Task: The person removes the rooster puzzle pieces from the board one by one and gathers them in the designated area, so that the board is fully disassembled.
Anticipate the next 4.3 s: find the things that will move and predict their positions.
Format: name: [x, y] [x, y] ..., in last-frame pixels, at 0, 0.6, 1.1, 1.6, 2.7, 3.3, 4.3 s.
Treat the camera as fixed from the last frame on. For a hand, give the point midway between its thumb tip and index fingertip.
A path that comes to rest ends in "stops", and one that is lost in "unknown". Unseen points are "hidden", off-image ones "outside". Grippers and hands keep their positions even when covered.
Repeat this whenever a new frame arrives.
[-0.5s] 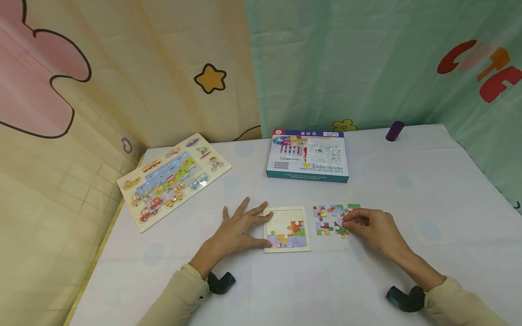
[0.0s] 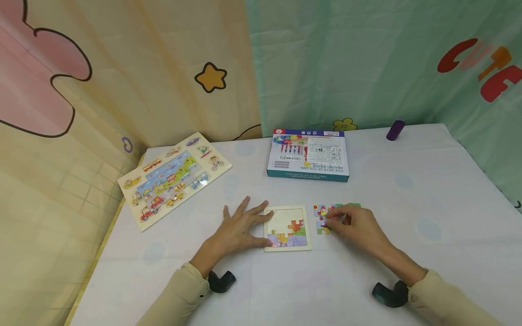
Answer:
orange and green puzzle piece: [297, 226] [297, 226] [296, 226] [296, 226] [296, 227] [296, 225] [325, 224]
right hand: [327, 223] [300, 229] [300, 230] [300, 229] [301, 227] [302, 225] [333, 222]

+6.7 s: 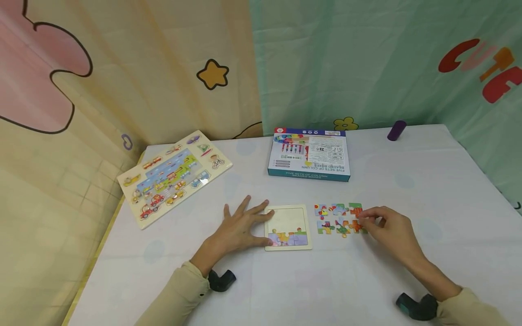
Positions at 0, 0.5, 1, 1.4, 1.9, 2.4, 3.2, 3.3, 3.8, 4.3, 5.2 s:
purple and yellow corner puzzle piece: [274, 239] [274, 239] [274, 239] [274, 239] [274, 239] [274, 238] [317, 245] [322, 247] [326, 248] stops
right hand: [360, 221] [299, 234] [278, 239] [279, 239] [278, 240] [277, 238] [320, 243] [326, 244] stops

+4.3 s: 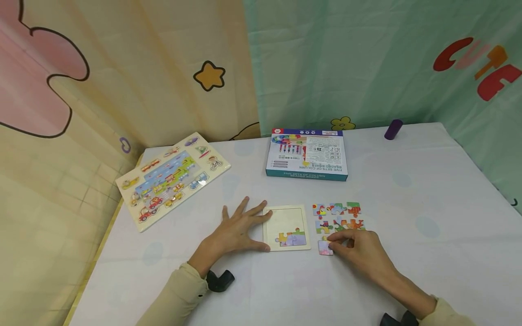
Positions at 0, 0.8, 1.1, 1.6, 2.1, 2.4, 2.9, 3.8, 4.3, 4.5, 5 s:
yellow and purple edge puzzle piece: [285, 239] [285, 239] [285, 239] [285, 239] [284, 239] [284, 239] [284, 242] [325, 240] [343, 245] stops
right hand: [329, 245] [327, 243] [315, 239] [290, 239] [290, 241] [290, 241] [288, 242] [332, 240] [348, 242] stops

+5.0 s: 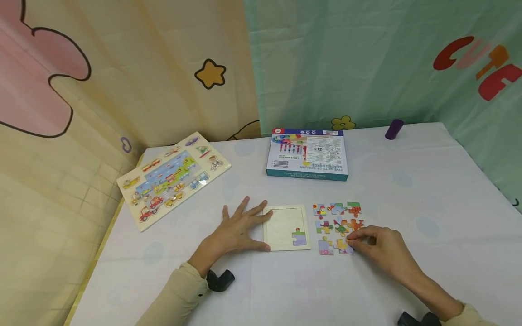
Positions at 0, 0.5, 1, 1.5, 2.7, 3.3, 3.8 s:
purple and green corner puzzle piece: [299, 238] [299, 238] [299, 238] [299, 238] [300, 239] [335, 239] [364, 244]
right hand: [349, 244] [348, 245] [345, 240] [307, 235] [299, 234] [336, 233] [365, 235]

